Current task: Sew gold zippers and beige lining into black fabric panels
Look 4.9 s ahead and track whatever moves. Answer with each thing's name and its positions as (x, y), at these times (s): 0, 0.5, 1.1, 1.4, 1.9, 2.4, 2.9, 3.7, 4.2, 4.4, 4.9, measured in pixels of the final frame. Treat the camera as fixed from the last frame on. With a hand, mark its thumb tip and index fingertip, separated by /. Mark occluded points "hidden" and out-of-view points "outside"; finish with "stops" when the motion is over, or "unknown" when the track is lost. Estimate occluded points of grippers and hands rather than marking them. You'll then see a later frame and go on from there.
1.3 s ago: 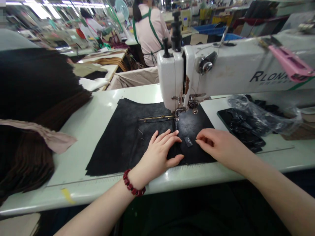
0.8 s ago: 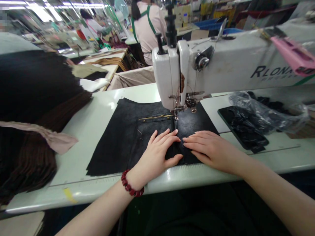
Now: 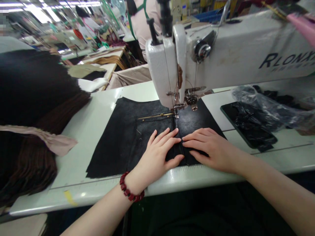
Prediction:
right hand: (193, 152)/(183, 148) (193, 145)/(183, 139) (193, 138)/(182, 133) (198, 153)/(187, 150) (196, 151)/(186, 148) (194, 150)/(185, 148) (197, 153)/(184, 148) (198, 152)/(184, 148) (197, 153)/(184, 149) (197, 152)/(185, 147) (188, 138)/(179, 127)

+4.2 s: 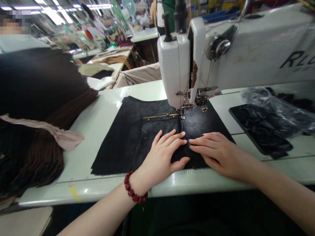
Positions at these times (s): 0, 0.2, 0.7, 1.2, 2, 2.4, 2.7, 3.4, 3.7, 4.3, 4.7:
black fabric panel with gold zipper: (155, 133) (155, 133) (155, 133) (155, 132) (155, 125) (155, 117) stops
small dark label: (190, 144) (190, 144) (190, 144) (190, 144) (189, 135) (187, 127) (186, 123) hidden hidden hidden hidden
left hand: (187, 160)/(187, 145) (188, 160)/(187, 145) (188, 160)/(187, 145) (189, 161)/(188, 145) (188, 150)/(186, 135) (185, 139)/(183, 128) (185, 135)/(184, 125) (180, 138)/(185, 128) (180, 138)/(184, 128) (179, 136)/(184, 127) (176, 127)/(183, 123)
right hand: (203, 155)/(190, 150) (204, 154)/(191, 149) (194, 140)/(185, 128) (193, 139)/(185, 128) (192, 131)/(187, 121) (189, 121)/(186, 114) (190, 120)/(186, 113) (197, 131)/(185, 127) stops

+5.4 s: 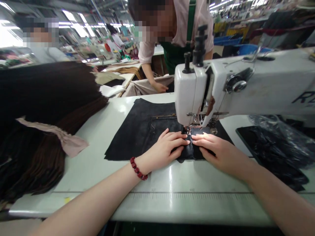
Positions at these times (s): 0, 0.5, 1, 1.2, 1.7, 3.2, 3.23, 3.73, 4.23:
left hand: (183, 148)/(191, 146) (183, 147)/(190, 144) (185, 150)/(191, 147) (188, 153)/(191, 147) stops

